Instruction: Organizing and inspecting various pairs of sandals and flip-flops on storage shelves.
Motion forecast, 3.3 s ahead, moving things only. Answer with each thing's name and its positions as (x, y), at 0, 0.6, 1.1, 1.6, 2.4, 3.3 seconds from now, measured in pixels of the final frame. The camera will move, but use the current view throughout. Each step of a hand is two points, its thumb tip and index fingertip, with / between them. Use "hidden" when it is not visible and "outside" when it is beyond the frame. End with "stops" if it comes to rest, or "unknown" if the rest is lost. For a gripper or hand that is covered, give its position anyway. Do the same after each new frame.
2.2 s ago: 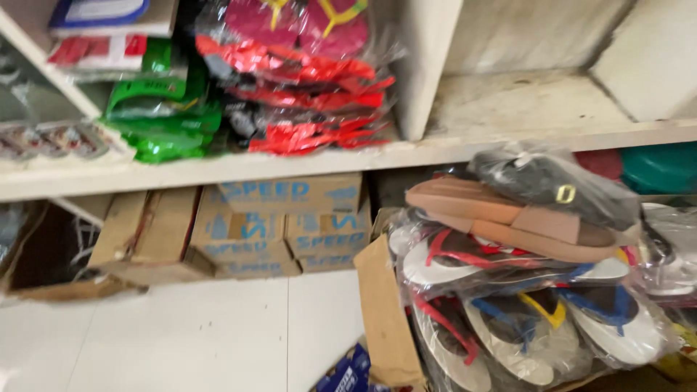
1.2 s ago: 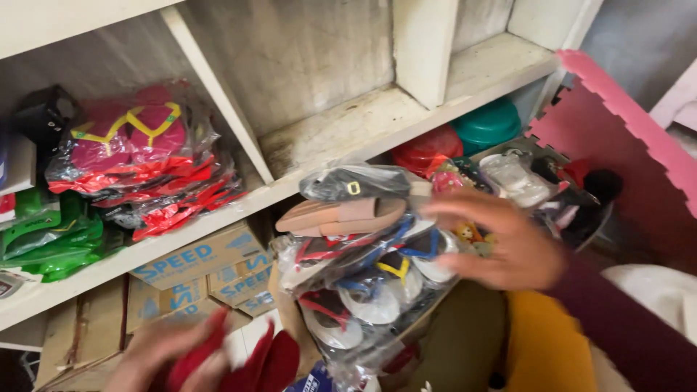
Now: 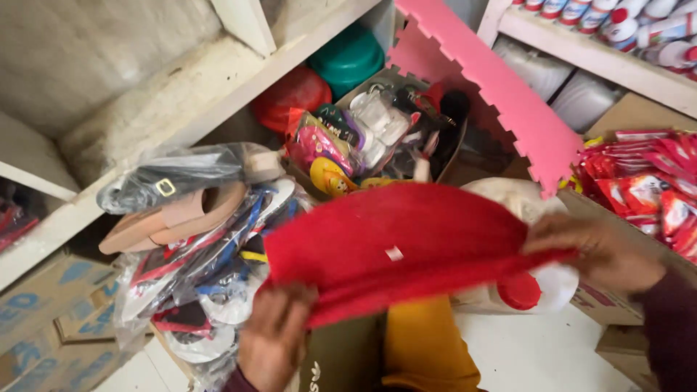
red cloth: (403, 248) (356, 278) (357, 250) stops
pair of tan slide sandals: (174, 219) (174, 219) (174, 219) (174, 219) (152, 268) (268, 196)
left hand: (297, 322)/(310, 294) (308, 364)/(303, 370) unknown
right hand: (547, 264)/(524, 253) (445, 350)/(432, 314) unknown

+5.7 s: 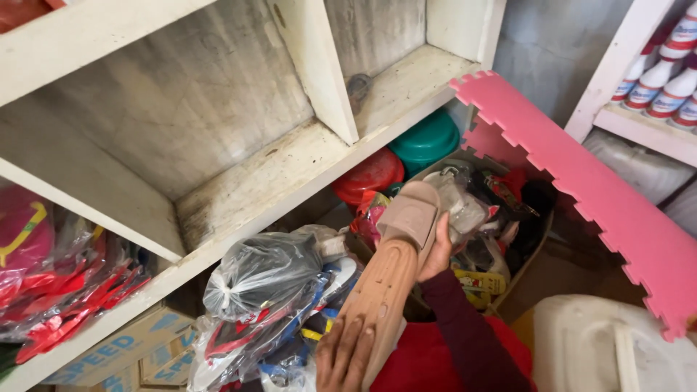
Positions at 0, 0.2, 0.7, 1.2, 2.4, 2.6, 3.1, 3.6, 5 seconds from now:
pair of tan slide sandals: (387, 278) (386, 277) (384, 278) (378, 287) (395, 257) (391, 253) (369, 264) (370, 269) (198, 203)
left hand: (365, 355)/(365, 327) (375, 353)/(371, 315) (357, 350)/(354, 313) unknown
right hand: (450, 214)/(412, 201) (438, 219)/(403, 210) (439, 217)/(409, 205) (443, 226)/(392, 204) (423, 230)/(437, 212) (438, 214)/(425, 209) (411, 228)/(409, 216) (404, 228)/(378, 227) (346, 265)/(341, 249)

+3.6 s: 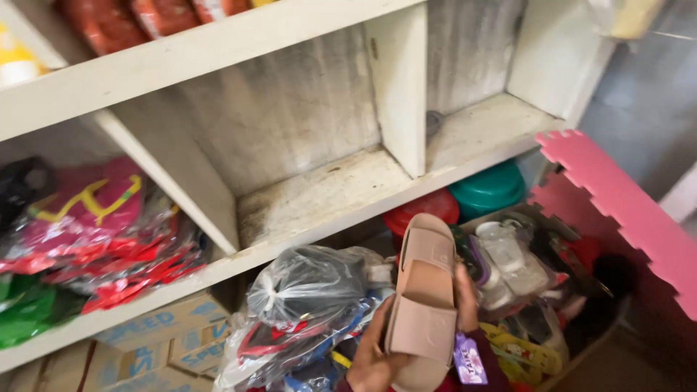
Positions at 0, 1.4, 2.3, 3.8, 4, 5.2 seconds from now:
pair of tan slide sandals: (423, 299) (263, 199) (451, 310) (470, 310) (462, 304) (234, 195)
left hand: (413, 352)/(395, 296) (253, 226)/(245, 209) (401, 361)/(401, 348) (447, 389)/(444, 317) (437, 376)/(437, 308) (256, 212)/(223, 204)
right hand: (463, 265)/(433, 257) (396, 290)/(391, 272) (528, 267)/(475, 231) (521, 266)/(504, 246) (521, 267)/(508, 253) (472, 264)/(455, 247)

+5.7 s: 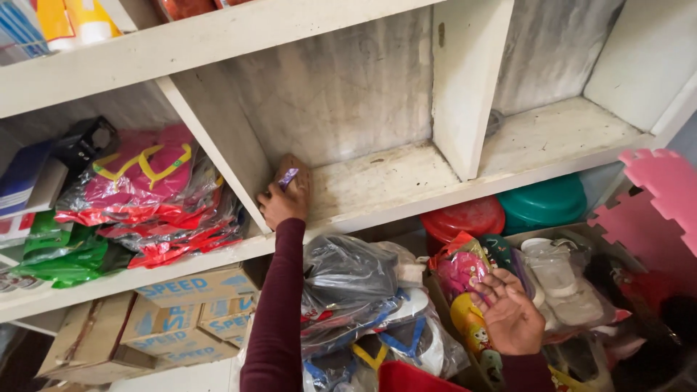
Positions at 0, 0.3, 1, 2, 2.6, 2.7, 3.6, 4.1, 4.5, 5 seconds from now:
pair of tan slide sandals: (292, 185) (289, 186) (290, 200) (282, 204) (269, 213) stops
bagged black sandals with gold buckles: (348, 270) (348, 270) (348, 270) (348, 270) (342, 287) (343, 290) (383, 357) (392, 355) (395, 357) (386, 350)
left hand: (301, 187)/(273, 185) (302, 201)/(289, 181) (300, 201)/(280, 193) (302, 224)/(291, 199) (308, 298)/(299, 286) (308, 311)/(300, 304) (318, 349)/(323, 312) (343, 374)/(340, 328) outside/(349, 354) outside/(348, 347)
right hand: (514, 291)/(498, 272) (513, 293)/(496, 274) (510, 293)/(495, 275) (502, 288)/(490, 274) (412, 308)/(412, 289) (404, 307)/(406, 283) (449, 381)/(444, 328) (454, 337)/(455, 316) (456, 334)/(451, 310) (447, 300)/(425, 282)

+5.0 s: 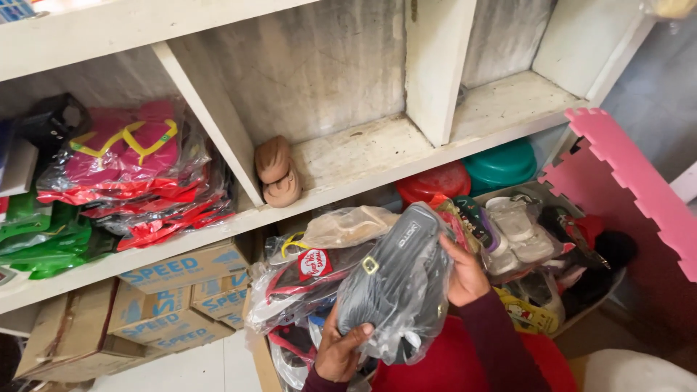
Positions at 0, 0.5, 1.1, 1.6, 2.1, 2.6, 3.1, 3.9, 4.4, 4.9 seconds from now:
bagged black sandals with gold buckles: (396, 281) (385, 287) (392, 281) (378, 270) (357, 240) (338, 178) (341, 171) (340, 179) (376, 177) (383, 238)
left hand: (370, 328)/(361, 285) (361, 315)/(348, 276) (355, 307)/(349, 277) (349, 302)/(351, 277) (322, 262)/(335, 250) (320, 211)/(314, 201) (328, 210)/(322, 205) (329, 204)/(328, 208) (315, 182)/(318, 182) (343, 188)/(351, 190)
right hand: (444, 236)/(423, 225) (418, 289)/(405, 271) (440, 270)/(432, 252) (415, 249)/(411, 231) (387, 271)/(385, 239) (367, 185)/(367, 170) (368, 187)/(373, 170) (369, 192)/(379, 181) (362, 244)/(369, 215) (436, 235)/(419, 232)

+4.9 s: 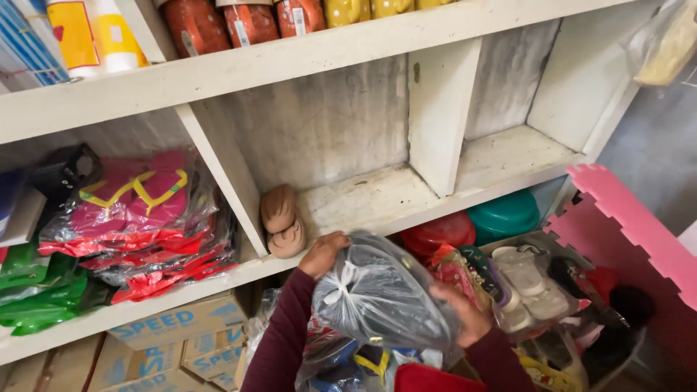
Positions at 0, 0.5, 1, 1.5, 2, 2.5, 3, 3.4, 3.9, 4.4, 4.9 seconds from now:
bagged black sandals with gold buckles: (383, 292) (377, 250) (335, 223) (335, 227) (330, 227) (326, 220) stops
bagged brown flip-flops with red straps: (321, 335) (321, 335) (321, 335) (321, 335) (321, 335) (321, 335) (321, 335) (339, 354) outside outside (426, 387)
left hand: (341, 239)/(348, 241) (348, 283)/(359, 274) (324, 245)/(318, 232) (335, 263)/(318, 243) (334, 273)/(334, 257) (316, 263)/(314, 250) (317, 308)/(311, 274) outside/(272, 357) outside/(257, 380) (311, 374)/(329, 367) (320, 375)/(339, 369)
right hand: (439, 290)/(420, 285) (408, 268)/(398, 259) (362, 229)/(357, 227) (349, 255)/(357, 231) (353, 255)/(351, 235) (364, 254)/(352, 241) (388, 329)/(385, 292) (391, 340)/(391, 310) (423, 352)/(423, 296) (458, 336)/(450, 308) (460, 332)/(452, 308)

